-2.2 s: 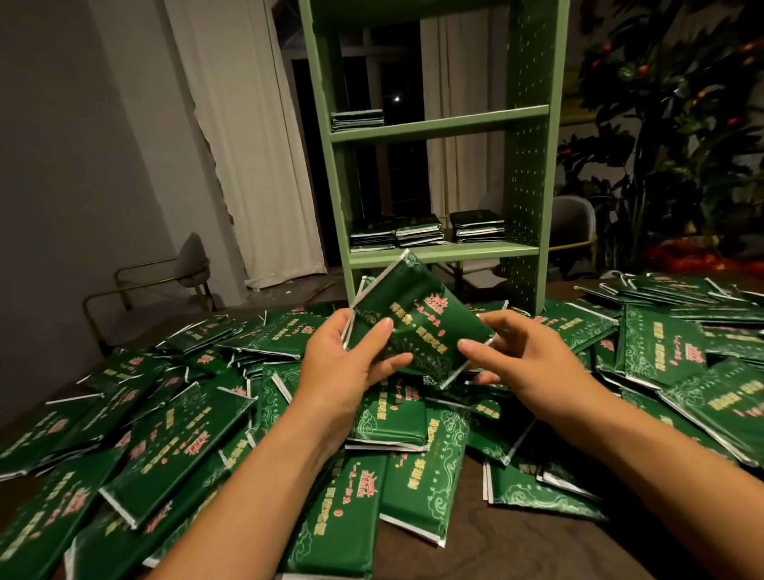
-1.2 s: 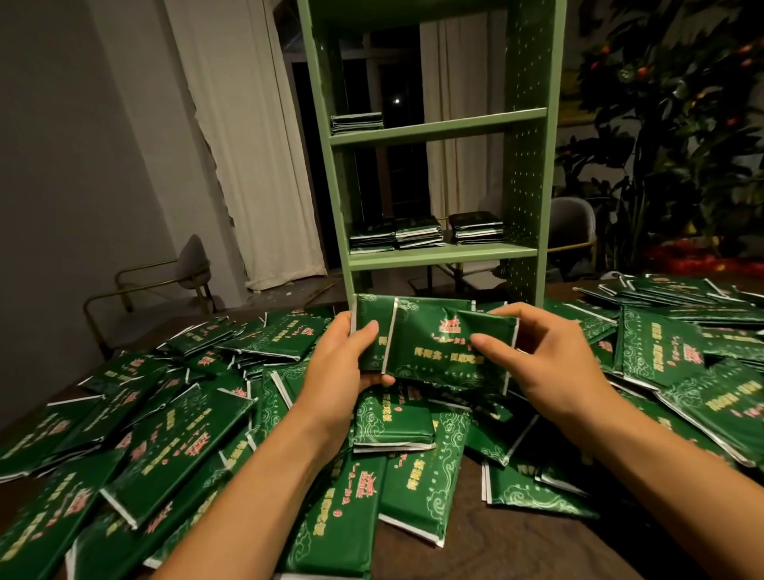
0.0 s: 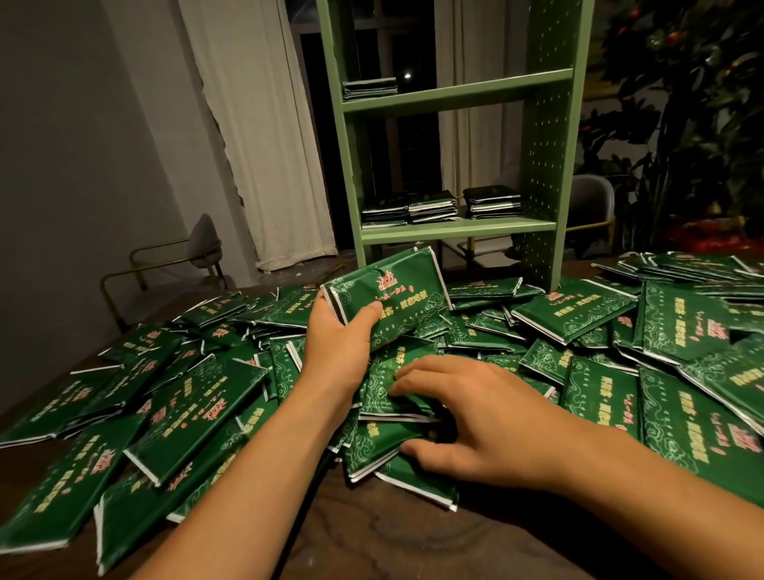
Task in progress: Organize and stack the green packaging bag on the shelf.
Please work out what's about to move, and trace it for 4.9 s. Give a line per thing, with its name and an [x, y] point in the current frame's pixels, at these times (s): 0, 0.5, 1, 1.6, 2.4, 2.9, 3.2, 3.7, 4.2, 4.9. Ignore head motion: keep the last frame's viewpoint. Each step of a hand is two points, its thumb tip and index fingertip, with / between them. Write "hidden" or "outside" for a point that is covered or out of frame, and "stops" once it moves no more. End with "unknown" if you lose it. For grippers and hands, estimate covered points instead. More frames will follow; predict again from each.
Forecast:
stack of green packets: [388, 297] [385, 297] [385, 302] [383, 284] [465, 328] [446, 310] [436, 312] [452, 315] [455, 341] [436, 285]
left hand: [379, 305]/[368, 294] [379, 303]/[361, 292] [378, 305]/[361, 296] [380, 301]/[377, 296] [455, 346]/[452, 312] [421, 314]/[418, 310] [406, 304]/[404, 302] [440, 338]/[428, 313] [438, 356]/[415, 306] [420, 277]/[413, 278]
right hand: [397, 447]/[380, 384] [421, 390]/[413, 385] [428, 394]/[405, 377] [499, 309]/[493, 305] [494, 314]/[481, 324] [517, 277]/[498, 291] [502, 307]/[499, 306] [475, 332]/[508, 278] [471, 350]/[486, 276] [519, 274]/[524, 222]

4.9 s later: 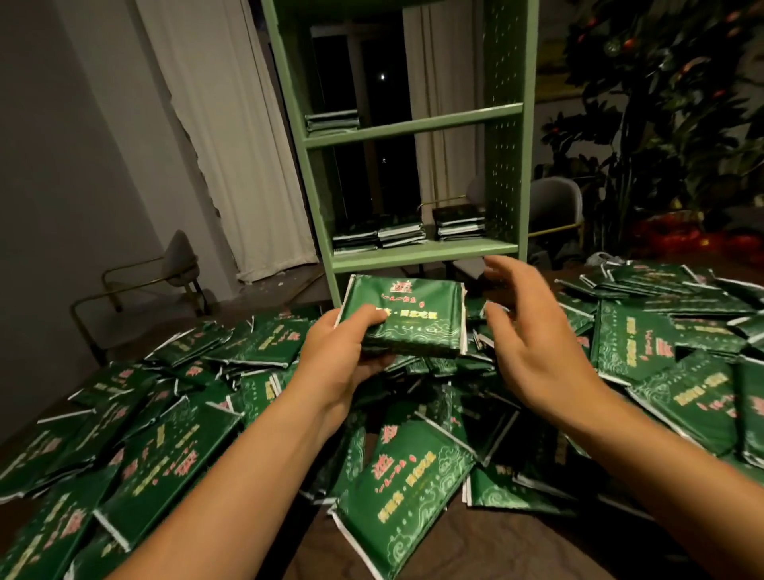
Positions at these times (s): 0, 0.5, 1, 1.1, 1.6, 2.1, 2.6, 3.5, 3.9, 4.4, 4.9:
stack of green packets: [403, 315] [408, 267] [374, 247] stops
stack of green packets: [402, 490] [402, 490] [402, 490] [402, 490] [402, 490] [402, 490] [405, 466] [415, 375] [400, 337] [284, 309] [279, 323]
left hand: [385, 312]/[379, 312] [393, 262]/[392, 269] [345, 276]/[359, 290] [365, 278]/[373, 290] [360, 261]/[362, 264] [382, 304]/[399, 307] [374, 343]/[394, 354] [420, 377]/[405, 352] [388, 343]/[393, 339] [251, 301]/[261, 338] [246, 315]/[261, 341]
right hand: [477, 309]/[480, 258] [461, 290]/[444, 253] [421, 257]/[404, 232] [413, 257]/[400, 231] [394, 276]/[403, 269] [408, 321]/[416, 316] [409, 461]/[415, 372] [430, 391]/[415, 354] [425, 358]/[419, 342] [314, 454]/[315, 376] [270, 463]/[266, 399]

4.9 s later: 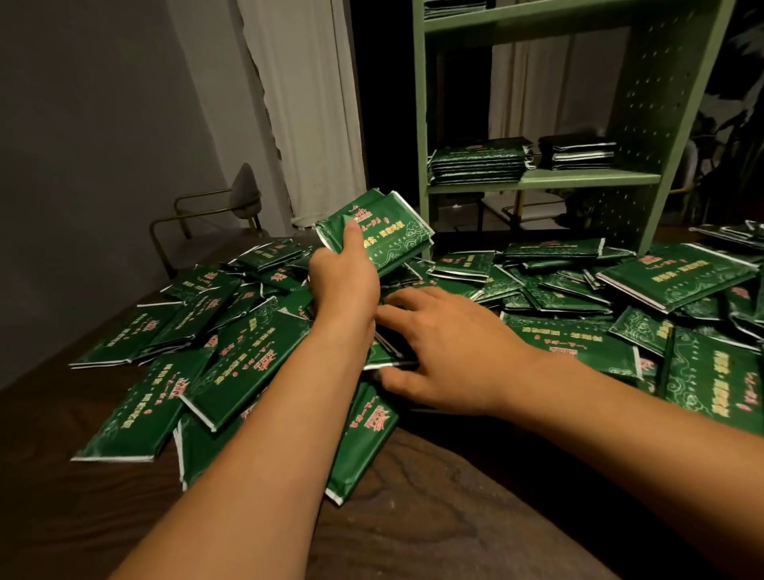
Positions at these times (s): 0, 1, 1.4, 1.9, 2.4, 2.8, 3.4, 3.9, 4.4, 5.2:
stack of green packets: [376, 232] [489, 239] [533, 271] [517, 269] [526, 271] [530, 279] [529, 300] [528, 309] [537, 280] [617, 163]
left hand: [347, 216]/[359, 247] [479, 250]/[492, 240] [538, 313]/[539, 263] [505, 273]/[520, 246] [578, 359]/[536, 245] [508, 304]/[518, 269] [508, 298]/[499, 262] [520, 307]/[503, 251] [518, 287]/[508, 261] [599, 157]/[579, 168]
right hand: [369, 365]/[362, 306] [573, 292]/[595, 312] [580, 275]/[558, 283] [577, 277]/[570, 278] [571, 272]/[553, 266] [561, 293]/[578, 224] [553, 316]/[557, 268] [553, 324]/[563, 235] [573, 285]/[583, 216] [650, 161]/[625, 178]

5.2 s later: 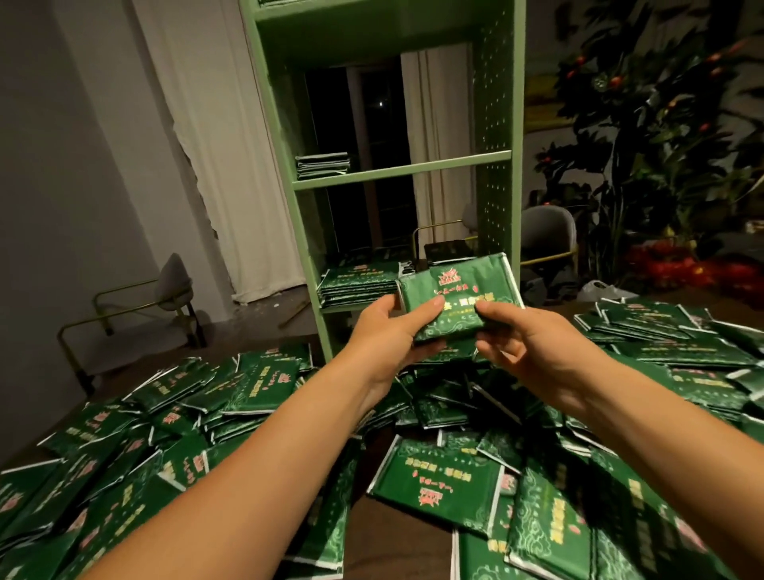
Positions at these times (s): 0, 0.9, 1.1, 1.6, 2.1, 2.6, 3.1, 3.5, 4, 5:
stack of green packets: [460, 297] [448, 276] stops
stack of green packets: hidden hidden hidden hidden hidden [548, 518] [549, 519] [580, 521] [557, 514] [435, 368]
left hand: [439, 299]/[433, 301] [450, 312]/[466, 311] [442, 304]/[463, 305] [415, 307]/[432, 305] [376, 388]/[407, 385] [462, 480]/[444, 433] [463, 514]/[446, 447] [495, 532]/[493, 476] [491, 516]/[519, 488] [363, 388]/[335, 384]
right hand: [474, 305]/[468, 310] [480, 259]/[473, 277] [492, 288]/[485, 306] [462, 298]/[459, 309] [439, 395]/[455, 395] [543, 532]/[547, 463] [511, 482]/[517, 428] [650, 559]/[550, 459] [561, 519]/[548, 461] [460, 337]/[462, 347]

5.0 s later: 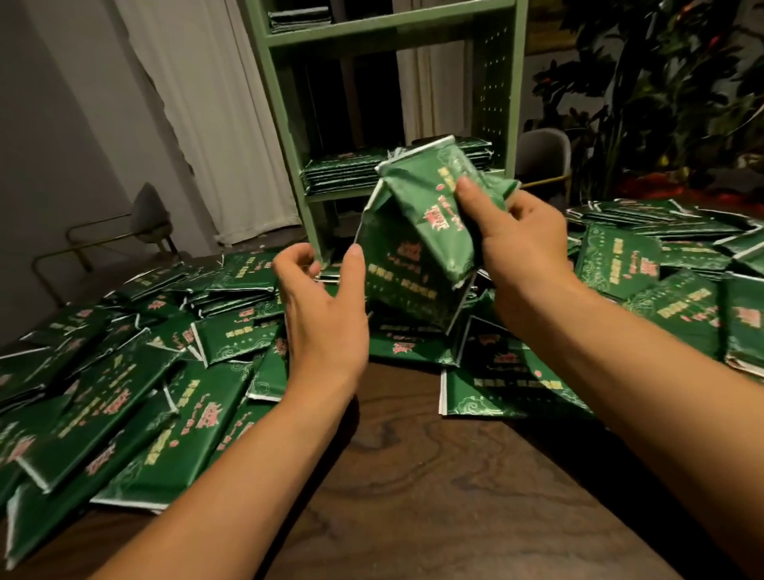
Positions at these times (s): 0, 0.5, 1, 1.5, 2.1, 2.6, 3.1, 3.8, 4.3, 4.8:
stack of green packets: [427, 227] [380, 295] [407, 309] [402, 288] [325, 252] [289, 261] [269, 272] [272, 276] [283, 279] [285, 279]
left hand: [353, 244]/[323, 248] [377, 254]/[373, 266] [411, 294]/[394, 274] [409, 293]/[381, 272] [332, 250]/[335, 259] [268, 238]/[281, 273] [244, 242]/[256, 272] [250, 251]/[267, 282] [256, 258]/[262, 288] [265, 258]/[270, 298]
right hand: [454, 189]/[455, 209] [389, 273]/[402, 290] [420, 271]/[428, 268] [424, 291]/[430, 243] [434, 274]/[441, 269] [343, 398]/[344, 322] [294, 408]/[277, 336] [347, 362]/[302, 352] [380, 385]/[376, 340] [382, 352]/[361, 322]

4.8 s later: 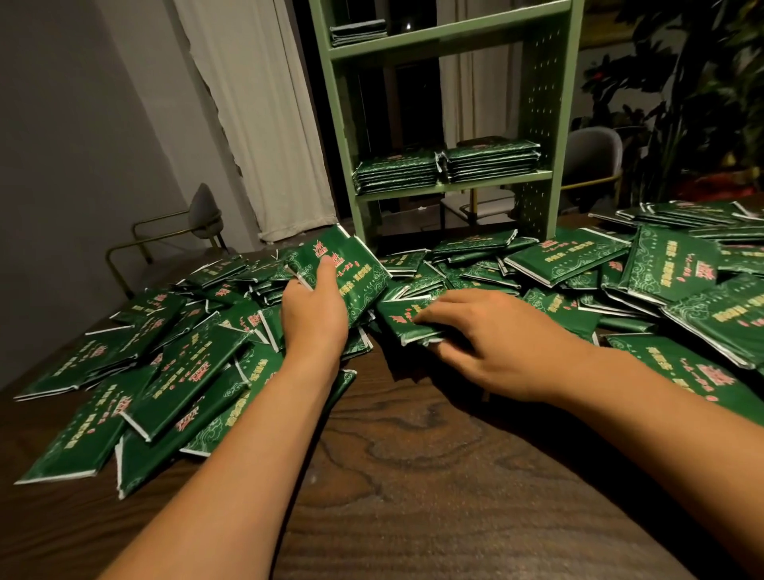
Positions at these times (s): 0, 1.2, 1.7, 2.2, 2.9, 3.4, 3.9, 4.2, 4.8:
stack of green packets: [340, 270] [407, 279] [422, 287] [446, 275] [449, 295] [463, 215] [447, 148] [439, 140] [443, 111]
left hand: [323, 251]/[326, 287] [370, 261]/[363, 259] [430, 297]/[419, 275] [432, 295]/[407, 261] [433, 303]/[414, 268] [436, 206]/[424, 204] [437, 142]/[428, 164] [435, 131]/[425, 148] [396, 160]/[397, 161]
right hand: [428, 340]/[408, 312] [473, 288]/[450, 264] [463, 278]/[455, 274] [462, 298]/[463, 253] [473, 297]/[469, 253] [490, 212]/[497, 205] [505, 125]/[509, 140] [487, 179]/[465, 114] [466, 143]/[465, 102]

